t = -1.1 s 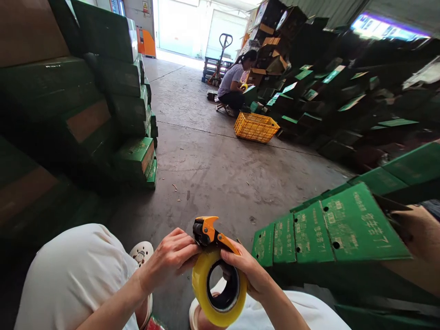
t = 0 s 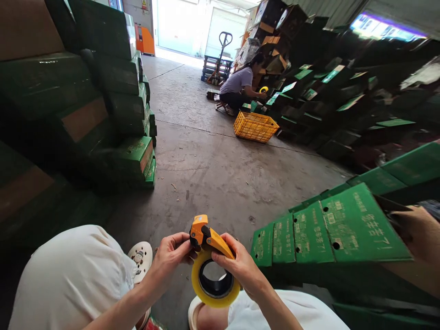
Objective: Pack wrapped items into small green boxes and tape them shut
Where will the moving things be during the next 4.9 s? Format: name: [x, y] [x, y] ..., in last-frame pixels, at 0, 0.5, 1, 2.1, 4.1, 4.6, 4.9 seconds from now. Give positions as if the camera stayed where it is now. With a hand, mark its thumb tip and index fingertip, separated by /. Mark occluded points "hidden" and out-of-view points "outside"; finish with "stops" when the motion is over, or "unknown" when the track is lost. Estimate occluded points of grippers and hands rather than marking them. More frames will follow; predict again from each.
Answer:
orange tape dispenser with yellow tape roll: [214, 263] [213, 263] [207, 261] [218, 256] hidden outside [310, 255]
small green cardboard box: [371, 234] [371, 234] [371, 234] [371, 234] outside [292, 248] [244, 235]
left hand: [196, 239]/[197, 244] [200, 249]/[198, 242] [203, 251]/[202, 254] [187, 226]/[184, 229] [407, 252]/[391, 251] unknown
right hand: [210, 252]/[215, 249] [209, 263]/[216, 252] [213, 280]/[212, 253] [225, 271]/[223, 249] unknown

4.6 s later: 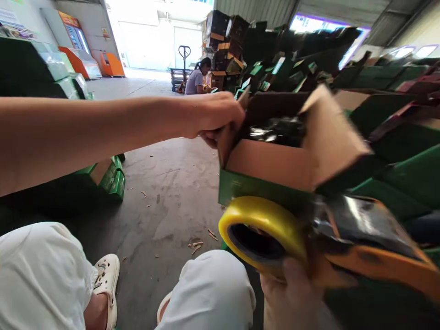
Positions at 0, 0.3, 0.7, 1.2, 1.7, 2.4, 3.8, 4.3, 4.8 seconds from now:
orange tape dispenser with yellow tape roll: [309, 246] [218, 207] [211, 190] [187, 200] [184, 201] [174, 199] [162, 203] [163, 193] [192, 199]
small green cardboard box: [213, 208] [184, 211] [156, 215] [148, 207] [147, 205] [143, 203] stops
right hand: [279, 249]/[286, 226] [216, 212]/[222, 199] [207, 193]/[211, 191] [188, 199]/[193, 198] [189, 201]/[185, 204] [178, 203]/[179, 203] [166, 216]/[169, 202] [166, 204]/[175, 191] [187, 207]/[198, 197]

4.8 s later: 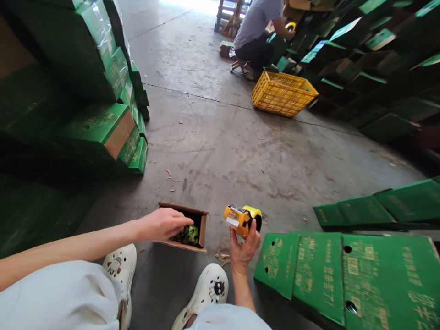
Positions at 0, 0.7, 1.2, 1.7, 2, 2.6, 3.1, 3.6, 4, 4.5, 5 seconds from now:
orange tape dispenser with yellow tape roll: [243, 221] [237, 246] [229, 243] stops
left hand: [180, 228]/[189, 226] [170, 213]/[170, 212] [170, 229]/[178, 215] [172, 230]/[173, 222] [170, 230]/[168, 226] [152, 218]/[159, 220] [163, 216]/[161, 222] [163, 214]/[159, 221] [163, 212]/[161, 217] stops
right hand: [231, 228]/[253, 221] [234, 252]/[238, 238] [188, 237]/[193, 230] [188, 238]/[189, 225] [179, 229]/[184, 214] [189, 219]/[188, 218] [189, 216]/[189, 218] [176, 223]/[175, 223] [170, 231]/[169, 223] [169, 227]/[171, 219] [167, 228]/[169, 218]

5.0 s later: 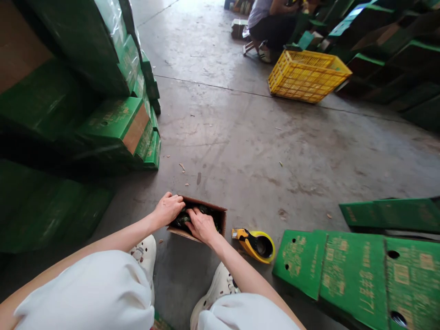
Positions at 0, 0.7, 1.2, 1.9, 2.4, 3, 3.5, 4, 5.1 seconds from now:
plastic-wrapped dark green item: [184, 220] [202, 209] hidden hidden [215, 215] hidden hidden hidden hidden
left hand: [179, 207]/[180, 210] [180, 206]/[178, 211] [179, 206]/[178, 212] [179, 206]/[178, 211] [188, 220]/[187, 220] [185, 223]/[189, 224] [186, 225]/[186, 223] [187, 224]/[186, 224] [186, 226]/[185, 226]
right hand: [185, 223]/[186, 214] [210, 205]/[201, 202] unknown

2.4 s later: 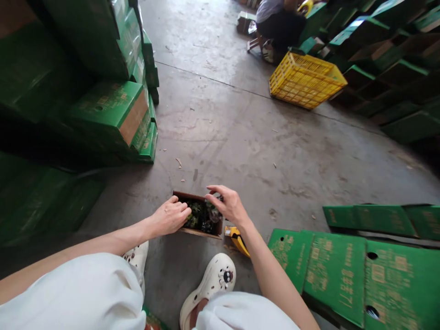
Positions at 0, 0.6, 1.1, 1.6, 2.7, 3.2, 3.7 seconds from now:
right hand: [204, 197]/[201, 192] [206, 224]/[204, 226] [196, 214]/[196, 212] [198, 220]/[195, 212] [200, 214]/[195, 213] [197, 216]/[195, 210] [195, 218]/[192, 219]

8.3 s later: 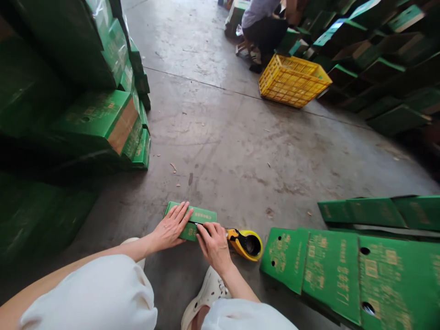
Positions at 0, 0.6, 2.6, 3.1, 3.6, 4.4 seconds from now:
orange tape dispenser with yellow tape roll: [246, 244] [246, 244] [244, 242] [194, 216] [192, 220] [183, 218]
small green cardboard box: [190, 223] [188, 222] [192, 224] [188, 224] [185, 226] [169, 223]
left hand: [183, 237]/[193, 210] [183, 237]/[194, 212] [185, 241]/[192, 211] [187, 241]/[192, 212] [178, 230]/[187, 208] [151, 201]/[154, 203]
right hand: [200, 234]/[197, 226] [200, 242]/[205, 215] [238, 246]/[241, 245] [194, 217]/[191, 215] [187, 222]/[190, 221] [177, 219]/[187, 222]

